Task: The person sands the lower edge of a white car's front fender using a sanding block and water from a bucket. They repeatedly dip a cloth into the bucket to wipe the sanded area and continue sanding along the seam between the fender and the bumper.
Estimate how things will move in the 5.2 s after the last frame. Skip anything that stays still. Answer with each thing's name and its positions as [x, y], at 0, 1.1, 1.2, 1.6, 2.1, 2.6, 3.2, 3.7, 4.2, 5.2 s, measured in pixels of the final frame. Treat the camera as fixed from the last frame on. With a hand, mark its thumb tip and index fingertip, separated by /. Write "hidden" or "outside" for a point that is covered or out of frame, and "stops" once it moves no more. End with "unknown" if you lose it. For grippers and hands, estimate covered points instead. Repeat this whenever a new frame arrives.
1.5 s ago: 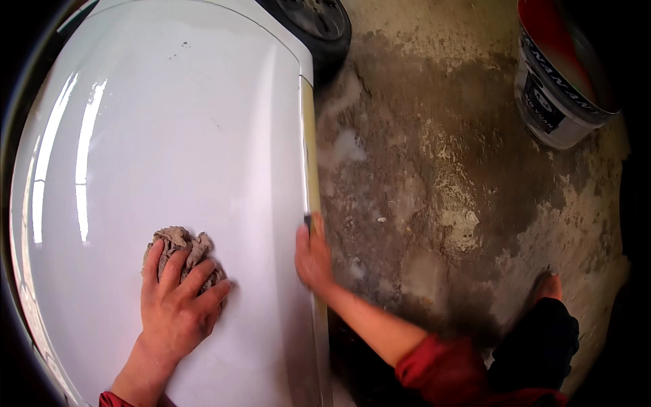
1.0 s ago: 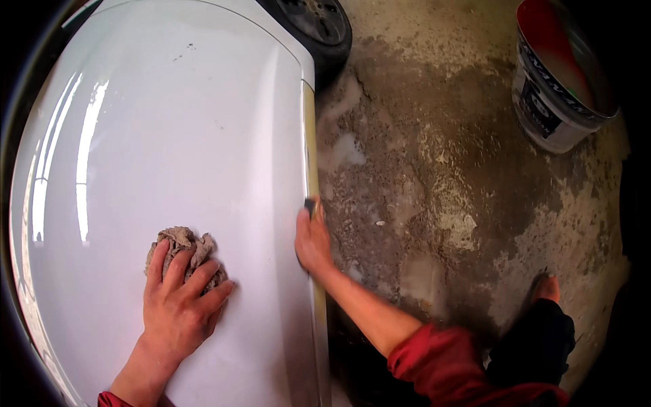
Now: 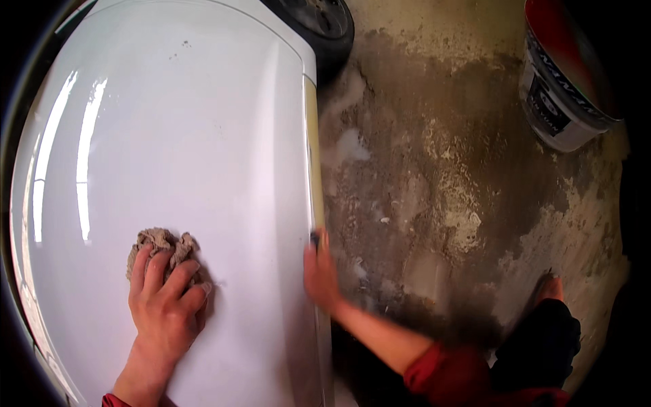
crumpled gray cloth: [166, 256] [220, 301] [221, 295] [225, 292] [225, 288] [225, 293] [236, 314] [237, 316] [245, 311] [238, 332]
small black sanding block: [315, 240] [319, 327] [322, 278] [319, 270] [320, 281] [322, 346] [321, 295] [325, 336] [323, 285] [324, 343]
left hand: [200, 290]/[198, 291] [230, 343]/[228, 343] [234, 338]/[233, 339] [240, 339]/[238, 340] [243, 340]/[238, 341] [238, 342]/[238, 343] [242, 357]/[237, 356] [246, 357]/[240, 360] [255, 356]/[252, 358] [252, 358]/[249, 362]
right hand: [309, 249]/[319, 230] [310, 321]/[327, 295] [311, 293]/[329, 268] [313, 290]/[324, 267] [313, 306]/[321, 283] [314, 345]/[327, 321] [308, 306]/[322, 280] [317, 329]/[325, 306] [311, 301]/[317, 281] [317, 331]/[324, 312]

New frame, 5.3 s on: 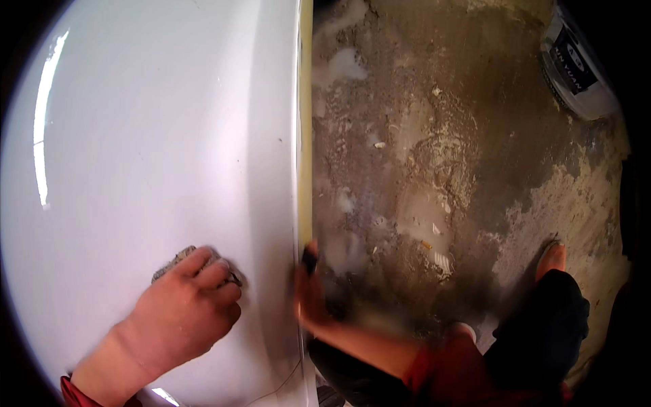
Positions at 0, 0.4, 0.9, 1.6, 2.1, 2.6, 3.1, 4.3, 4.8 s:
small black sanding block: [309, 260] [310, 242] [305, 300] [304, 289] [304, 191] [300, 241] [295, 247] [301, 189] [309, 227]
left hand: [212, 313]/[211, 316] [207, 316]/[209, 320] [204, 319]/[214, 317] [204, 318]/[205, 321] [207, 315]/[205, 320] [206, 313]/[205, 314] [208, 301]/[210, 303] [215, 286]/[222, 282] [216, 281]/[222, 278]
right hand: [297, 281]/[306, 255] [302, 257]/[310, 245] [293, 297]/[312, 267] [296, 279]/[311, 252] [288, 214]/[310, 191] [290, 230]/[300, 203] [288, 243]/[302, 213] [295, 211]/[300, 193] [302, 225]/[302, 211]

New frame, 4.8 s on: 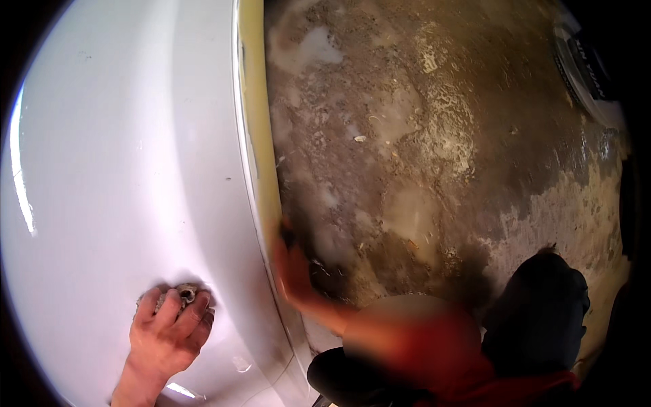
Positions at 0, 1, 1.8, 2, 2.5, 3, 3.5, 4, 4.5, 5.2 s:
crumpled gray cloth: [176, 301] [176, 300] [170, 304] [178, 302] [183, 283] [171, 279] hidden hidden hidden hidden
small black sanding block: [287, 237] [279, 235] [285, 216] [293, 286] [271, 203] [272, 176] [292, 264] [274, 161] [274, 166] [272, 119]
left hand: [198, 317]/[202, 315] [194, 326]/[201, 318] [197, 326]/[196, 324] [199, 319]/[197, 323] [203, 301]/[202, 305] [189, 287]/[188, 300] [188, 272]/[185, 276] [196, 273]/[200, 269] [191, 271]/[193, 263] [201, 259]/[195, 255]
right hand: [278, 238]/[279, 220] [277, 257]/[286, 228] [282, 240]/[282, 224] [281, 273]/[287, 248] [265, 219]/[275, 194] [268, 193]/[268, 176] [275, 231]/[276, 215] [266, 171]/[263, 164] [273, 185]/[268, 202] [271, 142]/[261, 175]

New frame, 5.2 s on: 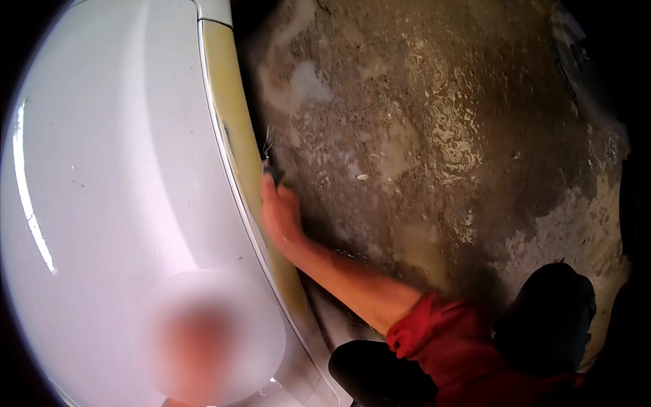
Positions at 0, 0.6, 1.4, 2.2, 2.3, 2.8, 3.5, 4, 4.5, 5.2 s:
small black sanding block: [273, 175] hidden hidden [277, 275] [271, 210] [283, 220] [256, 148] [280, 228] [288, 240] [301, 289]
left hand: [229, 322]/[224, 321] [227, 326]/[221, 333] [218, 327]/[221, 330] [210, 328]/[214, 327] [209, 328]/[214, 325] [201, 304]/[197, 317] [200, 281]/[198, 289] [202, 283]/[197, 283] [200, 285]/[194, 283] [191, 307]/[185, 299]
right hand: [276, 200]/[271, 229] [290, 254]/[289, 267] [292, 252]/[291, 250] [271, 268]/[274, 237] [267, 231]/[270, 204] [269, 227]/[275, 204] [252, 182]/[252, 174] [265, 207]/[267, 194] [272, 219]/[274, 207] [280, 241]/[275, 257]

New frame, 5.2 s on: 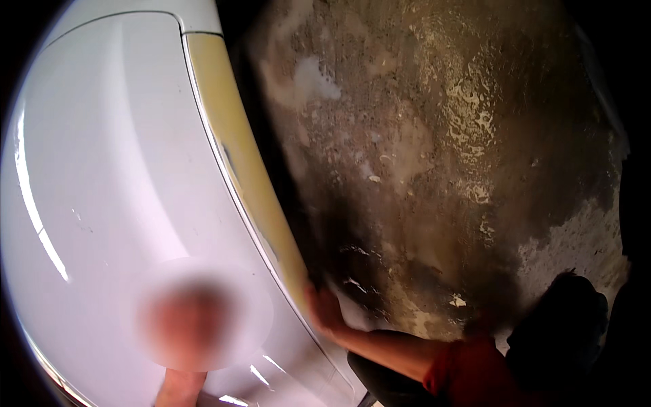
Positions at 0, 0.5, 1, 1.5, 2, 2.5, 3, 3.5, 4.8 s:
crumpled gray cloth: hidden [201, 309] [200, 298] [203, 258] [217, 296] [169, 214] hidden hidden hidden
small black sanding block: [315, 283] [314, 256] [314, 253] [306, 195] [317, 230] [297, 188] [274, 140] [251, 88] [244, 57]
left hand: [212, 310]/[205, 304] [217, 302]/[215, 315] [221, 298]/[219, 312] [244, 278]/[225, 273] [254, 295]/[251, 299] [192, 220]/[183, 229] [189, 240]/[182, 228] [198, 240]/[190, 221] [205, 260]/[194, 230]
right hand: [294, 238]/[291, 252] [310, 258]/[313, 246] [307, 248]/[309, 252] [306, 205]/[290, 216] [314, 229]/[311, 226] [309, 219]/[309, 217] [276, 156]/[270, 179] [252, 102]/[244, 129] [245, 61]/[235, 88]

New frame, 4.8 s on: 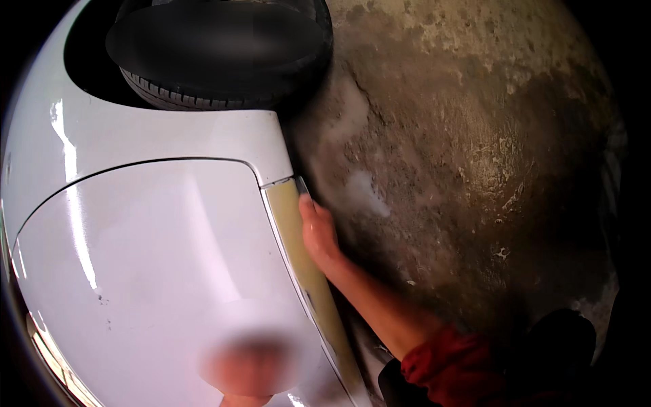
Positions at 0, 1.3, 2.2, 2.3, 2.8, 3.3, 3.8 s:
left hand: [278, 363]/[269, 343] [278, 355]/[269, 346] [284, 351]/[273, 351] [284, 352]/[275, 347] [283, 352]/[274, 340] [287, 345]/[280, 344] [284, 344]/[276, 345]
right hand: [306, 198]/[295, 218] [286, 201]/[276, 188] [306, 201]/[281, 173] [306, 201]/[282, 175] [291, 178]/[291, 170] [292, 177]/[293, 173] [290, 172]/[294, 170]

